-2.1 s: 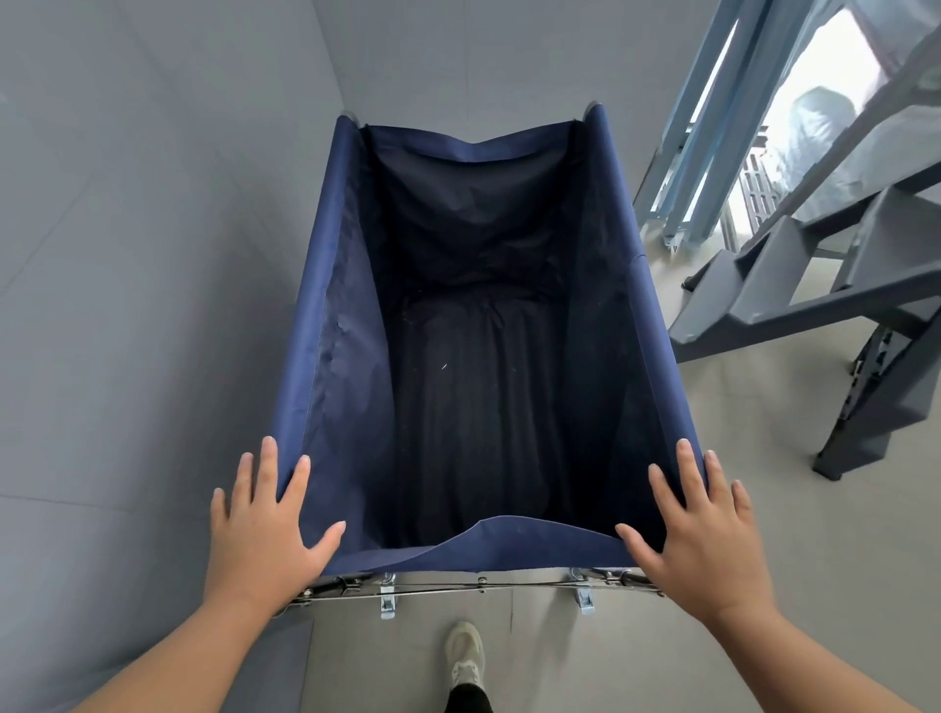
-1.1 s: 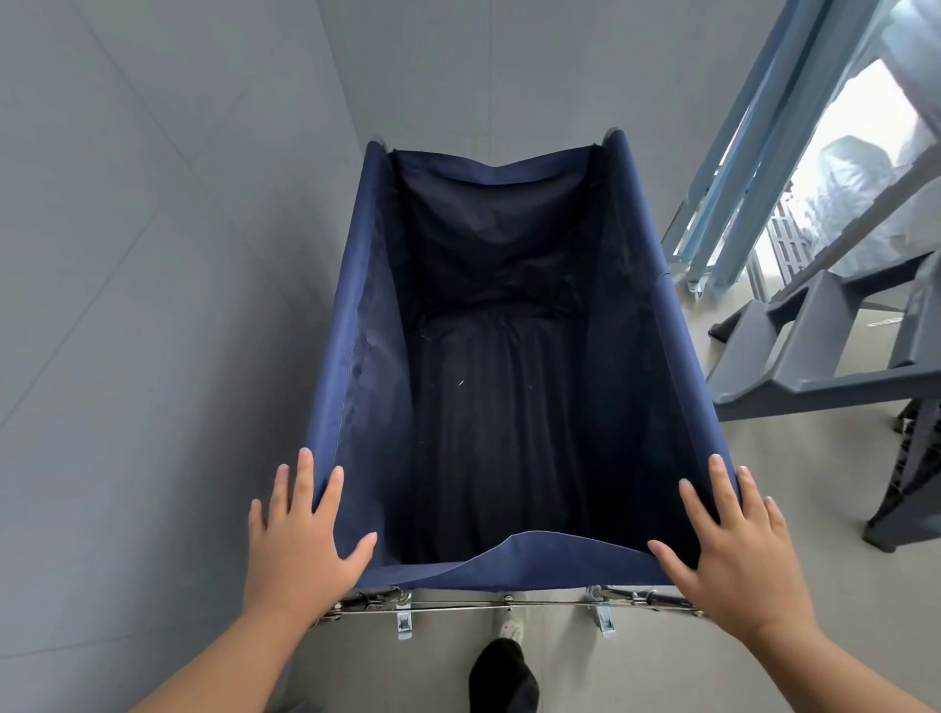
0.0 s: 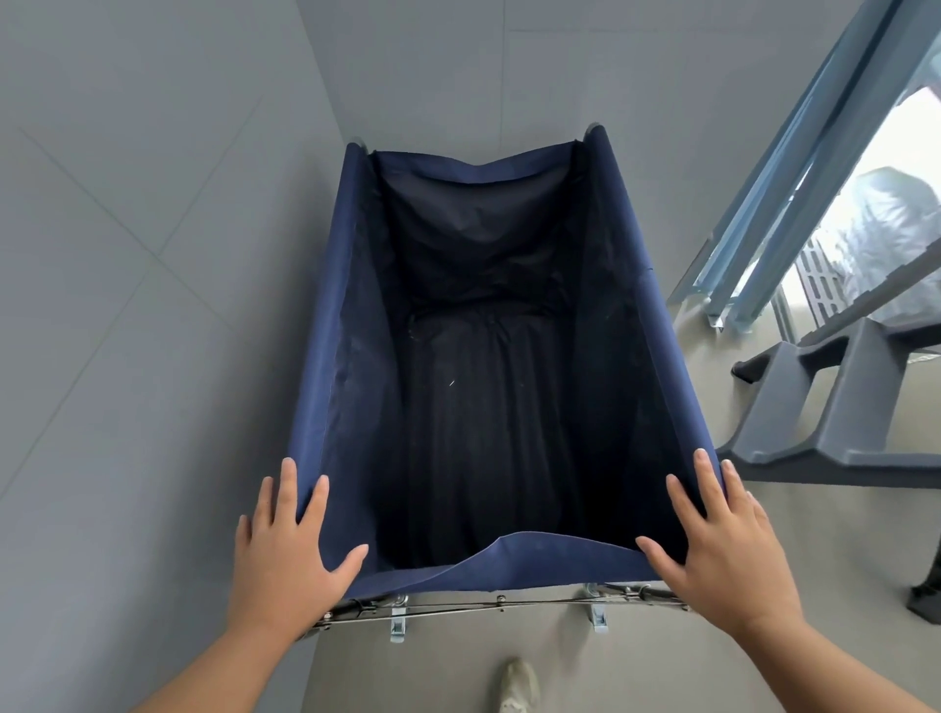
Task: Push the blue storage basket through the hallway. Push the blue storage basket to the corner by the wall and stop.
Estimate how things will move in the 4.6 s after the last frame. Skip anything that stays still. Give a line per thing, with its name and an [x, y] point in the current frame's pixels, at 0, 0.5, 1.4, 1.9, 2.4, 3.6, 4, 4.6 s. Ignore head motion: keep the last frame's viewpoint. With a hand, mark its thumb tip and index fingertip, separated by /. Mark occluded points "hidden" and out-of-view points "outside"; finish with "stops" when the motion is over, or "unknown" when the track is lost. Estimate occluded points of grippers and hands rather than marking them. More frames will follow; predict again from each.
blue fabric storage basket cart: [487, 370] [464, 328] [448, 317] [444, 305] [406, 274] [396, 253] [403, 255] [395, 257]
left hand: [360, 548]/[320, 495] [354, 498]/[318, 454] [316, 478]/[290, 440] [301, 509]/[295, 442] [294, 514]/[304, 455] [280, 468]/[269, 397] [280, 470]/[269, 395] [290, 468]/[272, 399]
right hand: [643, 526]/[678, 496] [617, 466]/[656, 449] [583, 459]/[626, 447] [505, 367]/[535, 317] [272, 252]/[285, 220] [276, 237]/[288, 218] [272, 241]/[284, 215] [272, 242]/[278, 208]

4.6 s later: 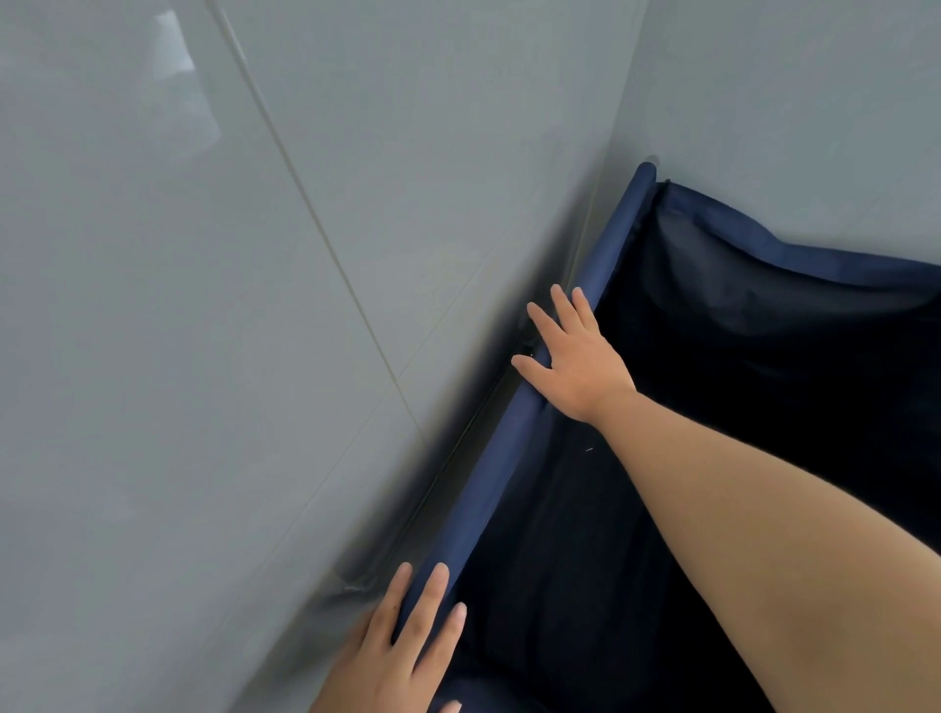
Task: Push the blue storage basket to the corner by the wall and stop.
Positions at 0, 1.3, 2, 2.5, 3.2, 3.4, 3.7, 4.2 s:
blue fabric storage basket cart: [718, 473] [748, 578] outside outside outside outside outside [738, 708]
left hand: outside/[462, 606] [446, 696]/[450, 590] [455, 672]/[446, 569] [444, 663]/[431, 563] [448, 668]/[438, 571] [449, 670]/[440, 570] stops
right hand: [518, 351]/[534, 299] [743, 573]/[796, 491] outside outside outside outside outside outside

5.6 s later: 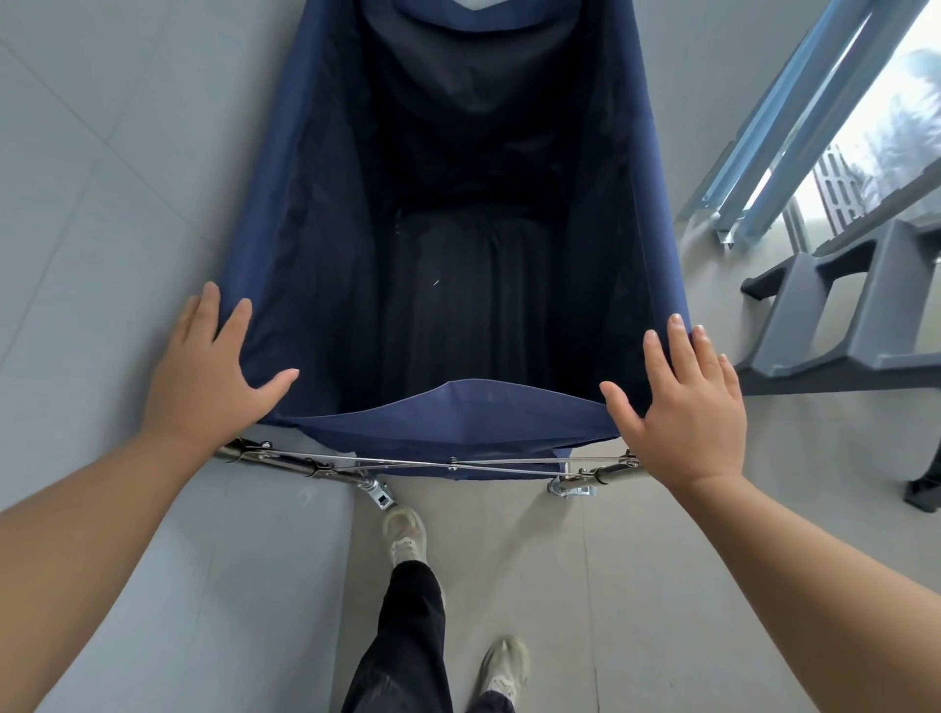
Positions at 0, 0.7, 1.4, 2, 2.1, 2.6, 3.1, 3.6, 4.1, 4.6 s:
blue fabric storage basket cart: [470, 247] [466, 239] [459, 228] [443, 217] [442, 215] [445, 202] [448, 202] [447, 196] stops
left hand: [289, 374]/[242, 304] [288, 374]/[241, 304] [288, 383]/[244, 312] [288, 379]/[250, 313] [287, 375]/[248, 313] [284, 376]/[249, 319] [292, 361]/[256, 323] [284, 362]/[247, 325] [284, 364]/[253, 325] [284, 373]/[254, 330]
right hand: [616, 380]/[661, 337] [615, 376]/[659, 335] [620, 377]/[657, 339] [615, 381]/[655, 347] [612, 382]/[653, 346] [609, 385]/[649, 347] stops

